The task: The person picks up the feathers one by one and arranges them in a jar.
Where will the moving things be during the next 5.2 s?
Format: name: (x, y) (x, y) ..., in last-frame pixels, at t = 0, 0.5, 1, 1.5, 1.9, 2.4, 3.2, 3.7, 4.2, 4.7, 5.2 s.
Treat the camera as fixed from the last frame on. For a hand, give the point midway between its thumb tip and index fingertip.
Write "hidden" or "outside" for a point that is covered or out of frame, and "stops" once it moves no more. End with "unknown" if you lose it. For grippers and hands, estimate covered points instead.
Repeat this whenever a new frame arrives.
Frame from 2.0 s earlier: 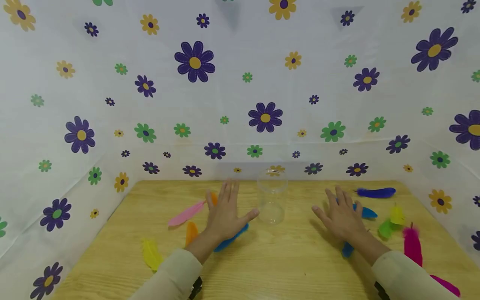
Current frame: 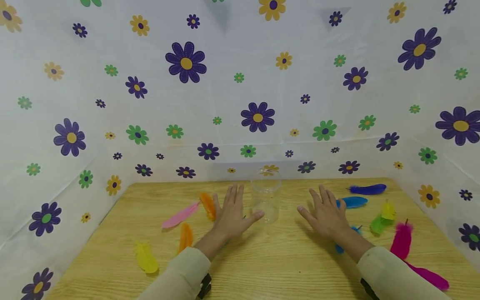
left hand: (244, 195) (247, 196) (251, 198) (252, 195) (255, 195) (257, 200) (259, 208) stops
right hand: (293, 194) (289, 195) (282, 196) (273, 200) (273, 200) (271, 202) (271, 210) (273, 215) (275, 213) (278, 203) (285, 201)

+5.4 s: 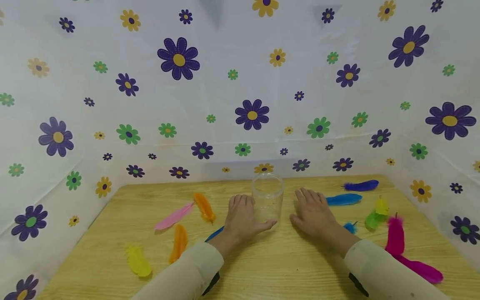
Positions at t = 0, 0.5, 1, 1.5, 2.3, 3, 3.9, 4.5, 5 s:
long light blue feather: (342, 199) (342, 199) (342, 199) (342, 199) (342, 199) (342, 199) (342, 199) (333, 200) (330, 202)
right hand: (283, 199) (294, 196) (304, 195) (312, 194) (322, 195) (334, 194) (337, 193) (336, 196) (333, 199)

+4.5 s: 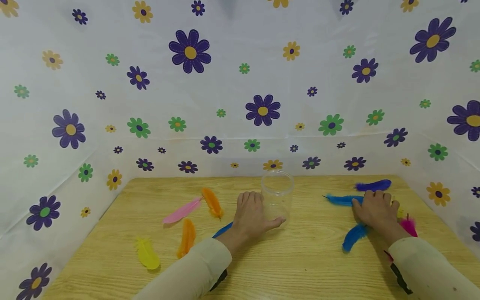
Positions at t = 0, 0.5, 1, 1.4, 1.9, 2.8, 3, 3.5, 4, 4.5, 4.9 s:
long light blue feather: (346, 200) (343, 202) (334, 194) (332, 191) (331, 184) (331, 189) (329, 191) (326, 190) (323, 182) (321, 168) (310, 162)
right hand: (347, 195) (344, 199) (337, 195) (334, 191) (336, 184) (332, 179) (331, 181) (330, 180) (326, 171) (324, 159) (314, 151)

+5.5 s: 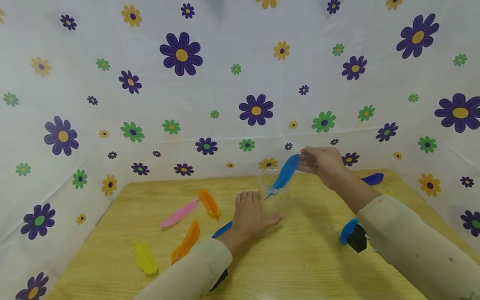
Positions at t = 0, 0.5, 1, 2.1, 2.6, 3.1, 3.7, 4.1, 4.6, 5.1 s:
long light blue feather: (285, 174) (278, 198) stops
fluffy light blue feather: (348, 231) (348, 231) (348, 231) (348, 231) (348, 231) (340, 236) (335, 221) (335, 208) (325, 204) (315, 208)
right hand: (293, 150) (301, 149) (305, 161) (313, 207) (313, 228) (312, 219) (312, 204) (314, 194) (305, 193) (293, 195)

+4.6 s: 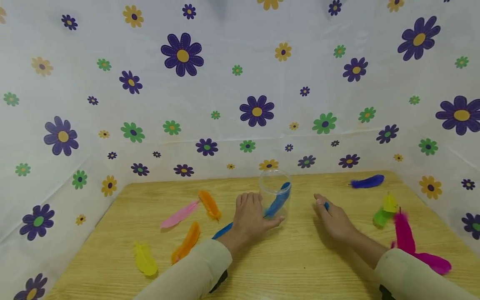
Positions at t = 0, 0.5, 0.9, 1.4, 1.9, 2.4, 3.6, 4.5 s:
fluffy light blue feather: (327, 206) (316, 210) (313, 214) (304, 218) (301, 217) (313, 197) (313, 180) (308, 162)
right hand: (306, 194) (293, 197) (291, 201) (281, 203) (279, 202) (290, 186) (297, 162) (295, 144)

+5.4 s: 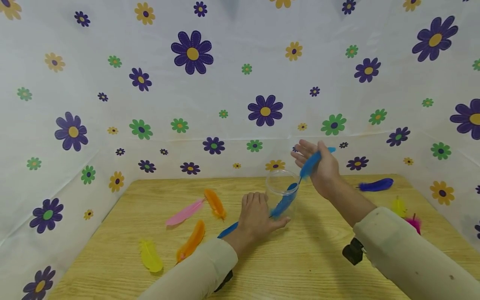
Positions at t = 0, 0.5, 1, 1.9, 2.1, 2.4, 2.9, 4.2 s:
fluffy light blue feather: (312, 163) (312, 161) (303, 165) (282, 207) stops
right hand: (297, 141) (297, 139) (289, 144) (288, 148) (290, 149) (293, 151) (309, 151) (344, 162)

